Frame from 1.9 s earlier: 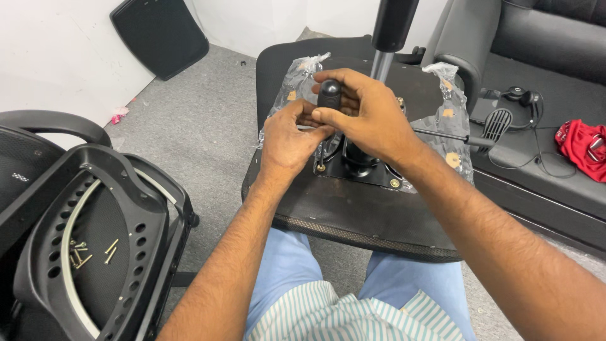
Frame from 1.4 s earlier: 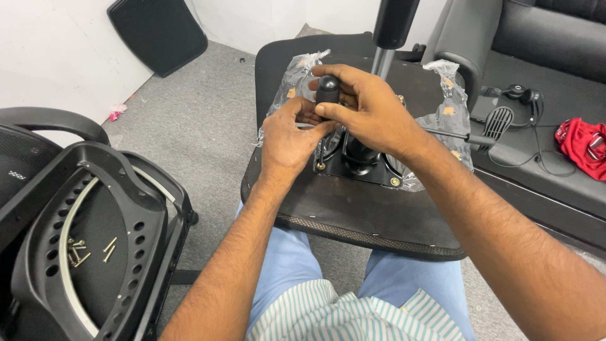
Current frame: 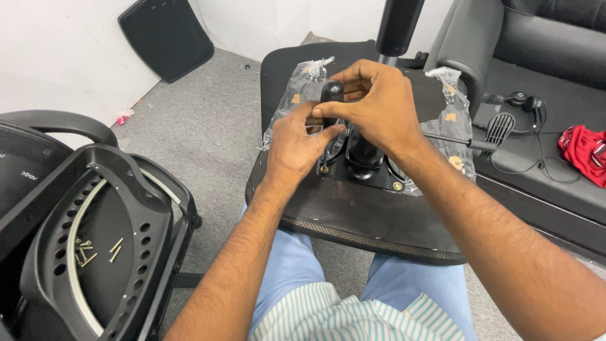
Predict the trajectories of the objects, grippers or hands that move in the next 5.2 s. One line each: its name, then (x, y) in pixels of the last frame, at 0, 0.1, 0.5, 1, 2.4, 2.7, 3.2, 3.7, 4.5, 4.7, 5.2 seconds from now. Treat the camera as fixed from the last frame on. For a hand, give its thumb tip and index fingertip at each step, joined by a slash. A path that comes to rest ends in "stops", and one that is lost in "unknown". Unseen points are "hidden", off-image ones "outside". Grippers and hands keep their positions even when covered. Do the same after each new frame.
left hand: (343, 131)/(324, 119) (344, 123)/(327, 114) (343, 123)/(330, 113) (342, 125)/(327, 117) (340, 127)/(334, 123) (341, 126)/(340, 119) (345, 116)/(333, 106) (344, 115)/(336, 105) (343, 117)/(324, 107) (342, 120)/(337, 108) (337, 118)/(332, 99)
right hand: (320, 108)/(336, 87) (322, 110)/(338, 88) (334, 109)/(324, 72) (325, 109)/(337, 82) (326, 110)/(323, 84) (324, 105)/(339, 82) (332, 101)/(327, 71) (331, 103)/(336, 77) (333, 106)/(329, 77) (331, 106)/(342, 86) (337, 108)/(330, 77)

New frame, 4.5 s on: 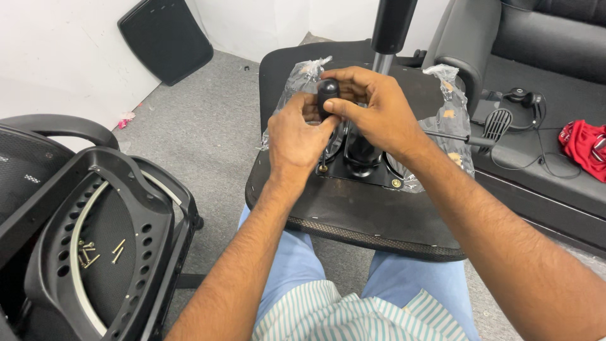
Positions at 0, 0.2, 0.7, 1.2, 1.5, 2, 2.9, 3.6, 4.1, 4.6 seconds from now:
left hand: (339, 115)/(320, 106) (338, 118)/(334, 107) (334, 117)/(329, 98) (340, 115)/(318, 104) (337, 118)/(330, 101) (343, 121)/(324, 89) (331, 118)/(331, 98) (345, 115)/(317, 100) (343, 117)/(332, 98) (340, 114)/(321, 98)
right hand: (329, 105)/(324, 76) (327, 105)/(338, 85) (333, 106)/(326, 75) (332, 106)/(330, 79) (324, 108)/(330, 84) (316, 112)/(335, 94) (321, 110)/(343, 94) (326, 105)/(315, 77) (325, 100)/(339, 79) (324, 111)/(322, 78)

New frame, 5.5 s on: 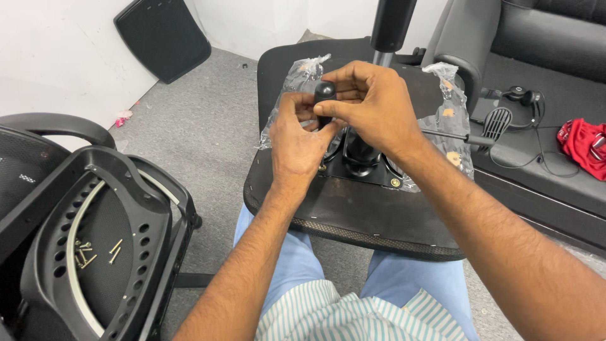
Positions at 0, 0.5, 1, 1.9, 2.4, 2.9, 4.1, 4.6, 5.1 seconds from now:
black-handled screwdriver: (325, 109) (330, 108) (332, 108) (331, 110) (329, 110) (333, 110) (328, 111) (341, 112) (338, 107)
left hand: (346, 119)/(314, 100) (339, 119)/(327, 102) (345, 119)/(318, 94) (335, 117)/(332, 95) (339, 119)/(326, 99) (337, 120)/(335, 98) (337, 114)/(323, 102) (332, 122)/(334, 121) (340, 127)/(332, 114)
right hand: (322, 106)/(329, 83) (324, 107)/(325, 82) (320, 105)/(336, 83) (329, 100)/(333, 73) (328, 104)/(329, 81) (325, 103)/(335, 81) (326, 106)/(322, 75) (325, 103)/(360, 89) (333, 98)/(335, 73)

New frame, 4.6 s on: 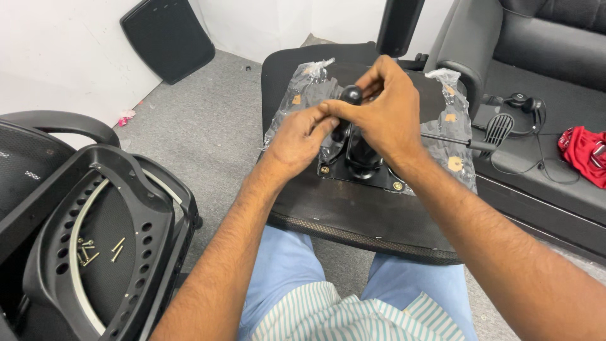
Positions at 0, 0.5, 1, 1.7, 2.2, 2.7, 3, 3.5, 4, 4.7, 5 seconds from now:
black-handled screwdriver: (345, 113) (342, 107) (338, 108) (331, 109) (331, 110) (334, 112) stops
left hand: (336, 123)/(337, 122) (343, 127)/(335, 115) (339, 129)/(330, 119) (332, 130)/(325, 121) (341, 124)/(325, 111) (335, 126)/(330, 106) (347, 129)/(327, 118) (340, 126)/(330, 116) (346, 133)/(330, 120) (338, 129)/(333, 121) (340, 131)/(335, 126)
right hand: (329, 103)/(364, 91) (337, 99)/(340, 74) (335, 101)/(334, 76) (329, 105)/(323, 78) (316, 106)/(338, 85) (325, 114)/(331, 86) (316, 108)/(345, 93) (338, 112)/(320, 81) (325, 115)/(335, 91) (331, 113)/(335, 88) (333, 113)/(323, 82)

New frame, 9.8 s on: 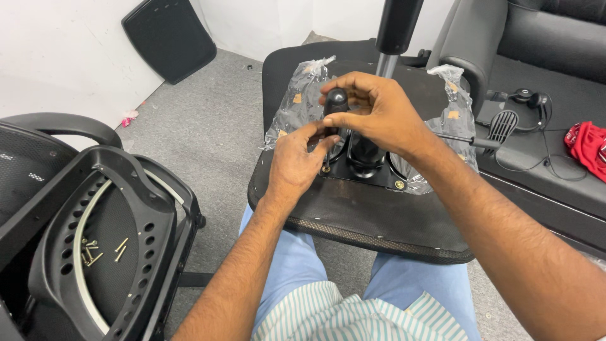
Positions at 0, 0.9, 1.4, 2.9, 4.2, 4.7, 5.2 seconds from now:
black-handled screwdriver: (334, 116) (331, 116) (370, 111) (444, 127) stops
left hand: (337, 139)/(331, 126) (333, 139)/(329, 127) (375, 140)/(360, 131) (452, 155)/(423, 145) (444, 142)/(432, 134) (440, 143)/(438, 134) (442, 146)/(442, 129)
right hand: (327, 120)/(324, 90) (330, 121)/(321, 88) (374, 111)/(360, 75) (450, 127)/(435, 93) (445, 126)/(441, 93) (443, 122)/(458, 94) (447, 128)/(440, 94)

